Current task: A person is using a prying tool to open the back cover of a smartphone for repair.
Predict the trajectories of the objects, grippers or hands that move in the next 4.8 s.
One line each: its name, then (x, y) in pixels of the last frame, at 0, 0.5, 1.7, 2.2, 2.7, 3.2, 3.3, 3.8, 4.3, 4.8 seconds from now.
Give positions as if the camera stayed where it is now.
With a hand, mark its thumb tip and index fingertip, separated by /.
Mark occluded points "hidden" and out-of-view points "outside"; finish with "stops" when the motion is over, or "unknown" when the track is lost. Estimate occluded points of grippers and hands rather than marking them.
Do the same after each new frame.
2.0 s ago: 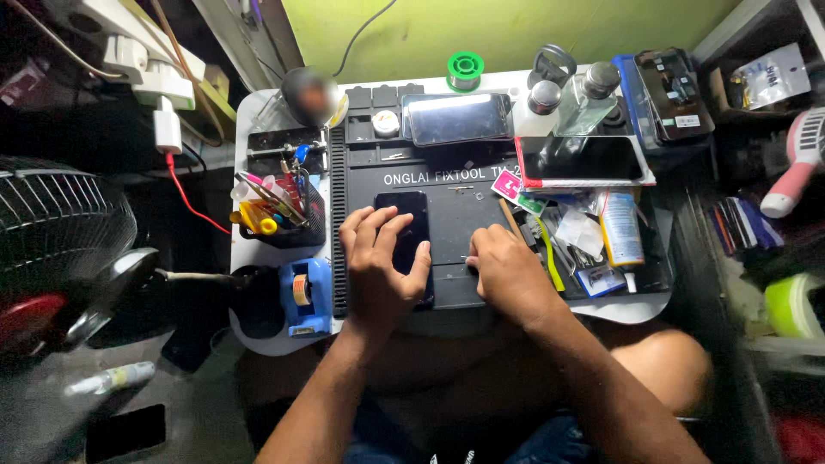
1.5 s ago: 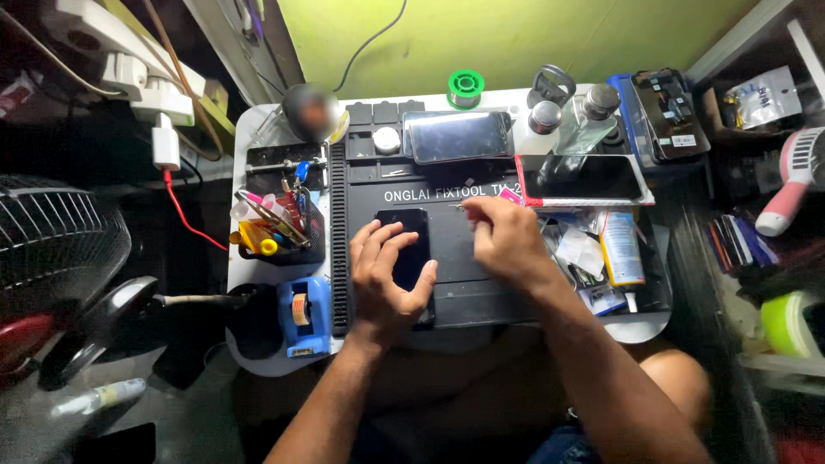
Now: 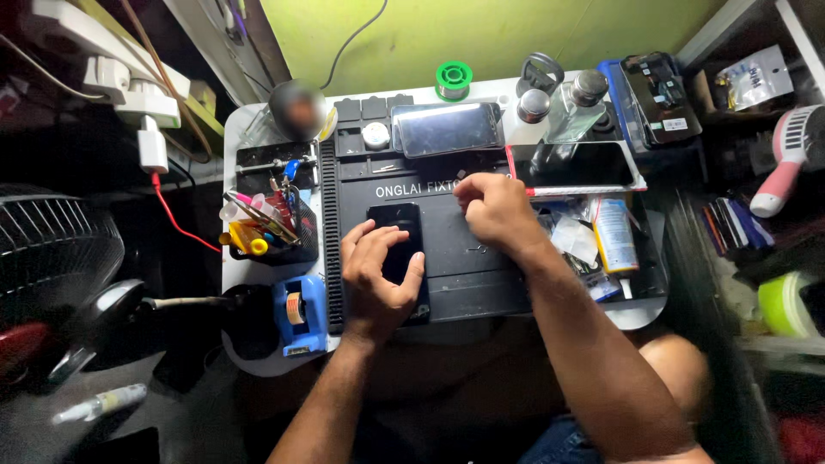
dark blue OPPO smartphone: (397, 259) (393, 262) (400, 239) (411, 249) stops
small white paper piece: (575, 240) (575, 240) (575, 240) (575, 240) (575, 240) (575, 240) (575, 240) (563, 228) (549, 213) (482, 230)
left hand: (420, 255)/(407, 237) (414, 255)/(403, 240) (426, 236)/(382, 198) (384, 233)/(422, 215) (405, 249)/(399, 203) (415, 258)/(396, 209) (415, 258)/(396, 210) (413, 258)/(394, 210) (415, 254)/(396, 210) (415, 251)/(398, 211)
right hand: (482, 200)/(455, 196) (455, 192)/(448, 179) (473, 249)/(458, 245) (469, 235)/(474, 234) (450, 292)/(437, 277) (491, 257)/(477, 243) (501, 250)/(489, 235) (559, 237)/(553, 216) (528, 231)/(525, 226) (475, 260)/(467, 255)

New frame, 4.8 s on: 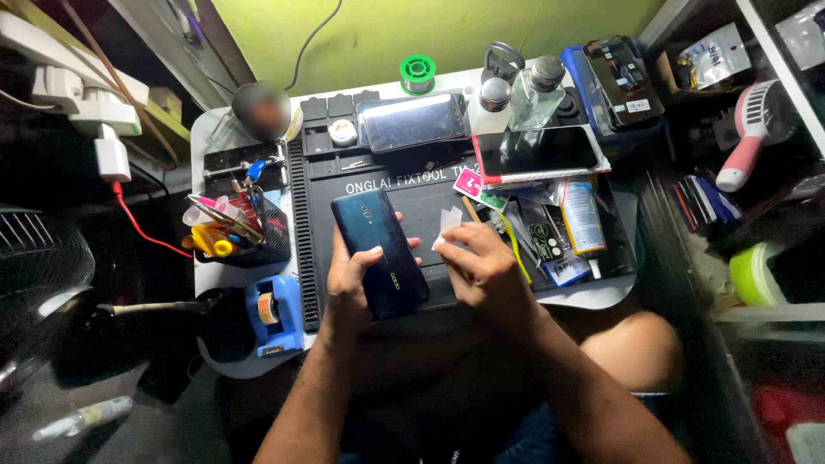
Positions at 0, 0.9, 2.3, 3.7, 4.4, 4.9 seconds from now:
small white paper piece: (449, 224) (464, 177) stops
right hand: (445, 255)/(435, 250) (515, 231)/(508, 212) (521, 249)/(532, 221) (544, 235)/(534, 222) (547, 223)/(541, 218) (515, 247)/(507, 230)

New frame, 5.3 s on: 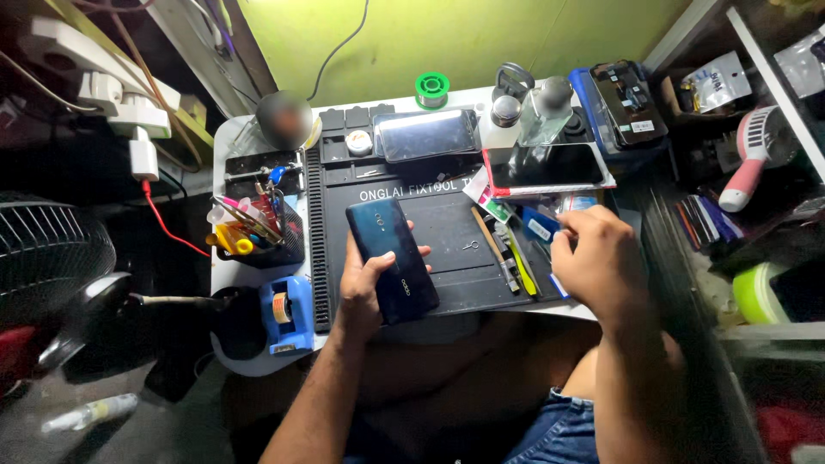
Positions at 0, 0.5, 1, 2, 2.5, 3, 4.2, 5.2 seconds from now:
dark blue OPPO smartphone: (392, 262) (394, 263) (392, 263) (393, 272) (403, 281) (415, 311) (417, 299) (428, 302)
thin plastic prying card with black printed end: (541, 226) (582, 201) (513, 248) (515, 266) (521, 248) (440, 228) (488, 239) (485, 263)
left hand: (393, 254)/(376, 215) (395, 256)/(376, 215) (395, 267)/(377, 219) (384, 262)/(361, 211) (402, 255)/(379, 222) (371, 243)/(403, 245) (431, 255)/(413, 235) (431, 264)/(404, 240)
right hand: (562, 233)/(557, 220) (573, 214)/(584, 199) (502, 239)/(498, 216) (500, 274)/(494, 249) (501, 245)/(503, 232) (441, 238)/(439, 260) (440, 242)/(444, 246) (438, 247)/(449, 251)

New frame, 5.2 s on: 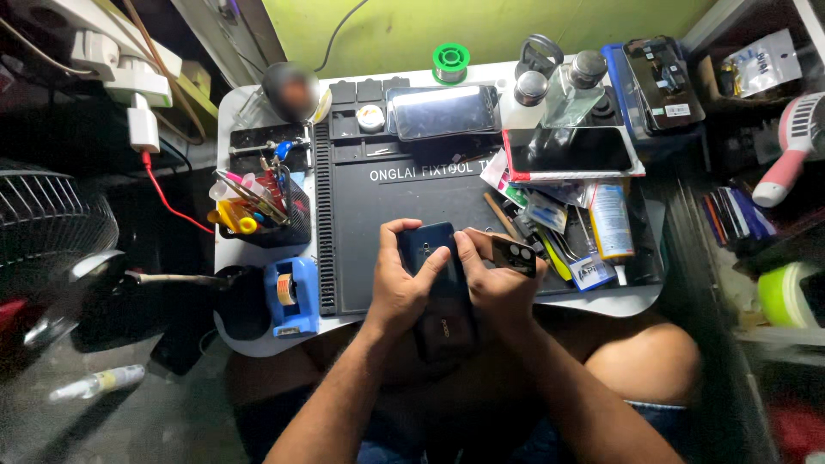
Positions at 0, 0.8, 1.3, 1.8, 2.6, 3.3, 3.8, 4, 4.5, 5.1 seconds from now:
dark blue OPPO smartphone: (438, 290) (434, 293) (433, 293) (438, 293) (433, 298) (432, 302) (428, 300) (426, 295) stops
thin plastic prying card with black printed end: (501, 251) (508, 228) (514, 231) (504, 241) (510, 221) (504, 210) (502, 221) stops
left hand: (443, 251)/(415, 224) (446, 253)/(423, 228) (446, 254)/(423, 228) (446, 255)/(419, 228) (443, 256)/(422, 225) (453, 263)/(439, 231) (441, 254)/(428, 229) (437, 248)/(425, 225) (432, 249)/(422, 224) (404, 232)/(423, 222)
right hand: (452, 233)/(463, 238) (459, 225)/(465, 245) (465, 220)/(466, 234) (460, 224)/(469, 231) (463, 226)/(469, 237) (456, 225)/(466, 233) (449, 224)/(462, 247) (446, 228)/(459, 255) (474, 212)/(471, 240) (459, 228)/(467, 250)

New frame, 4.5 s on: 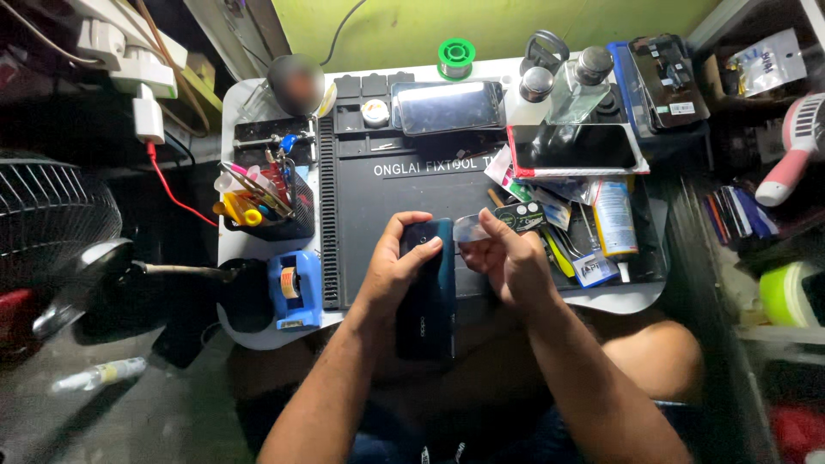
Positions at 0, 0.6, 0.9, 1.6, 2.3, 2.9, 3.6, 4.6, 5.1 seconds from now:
dark blue OPPO smartphone: (427, 289) (428, 289) (432, 288) (439, 299) (440, 307) (439, 292) (439, 290) (437, 302) (436, 295)
thin plastic prying card with black printed end: (500, 223) (504, 219) (506, 222) (512, 210) (469, 198) (510, 224) (515, 221) (517, 201) (522, 203)
left hand: (438, 243)/(427, 218) (410, 226)/(429, 216) (443, 250)/(429, 219) (463, 268)/(442, 229) (470, 280)/(452, 236) (453, 254)/(430, 226) (451, 262)/(425, 222) (464, 286)/(454, 227) (460, 275)/(450, 219)
right hand: (480, 207)/(477, 236) (464, 223)/(472, 245) (464, 223)/(474, 245) (463, 227)/(471, 225) (460, 233)/(474, 241) (464, 226)/(472, 251) (473, 218)/(476, 242) stops

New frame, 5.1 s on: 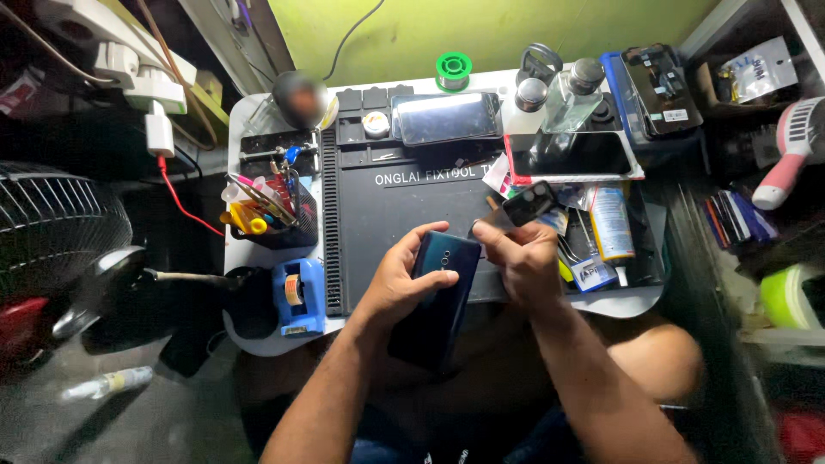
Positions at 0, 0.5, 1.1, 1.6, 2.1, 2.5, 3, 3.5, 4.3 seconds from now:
dark blue OPPO smartphone: (434, 300) (436, 305) (441, 305) (445, 312) (444, 312) (445, 311) (454, 262) (403, 232) (412, 236)
thin plastic prying card with black printed end: (517, 210) (524, 248) hidden hidden hidden hidden hidden (475, 291) (505, 273)
left hand: (458, 280)/(447, 227) (459, 290)/(452, 228) (466, 291)/(455, 229) (475, 306)/(469, 236) (469, 303)/(463, 236) (470, 302)/(463, 231) (353, 226)/(441, 221) (430, 229)/(415, 214) (454, 227)/(438, 226)
right hand: (471, 228)/(476, 235) (513, 259)/(506, 237) (489, 250)/(485, 253) (474, 251)/(470, 257) (474, 253)/(474, 258) (462, 246)/(460, 251) (483, 213)/(487, 217) (457, 247)/(460, 236) (486, 233)/(484, 242)

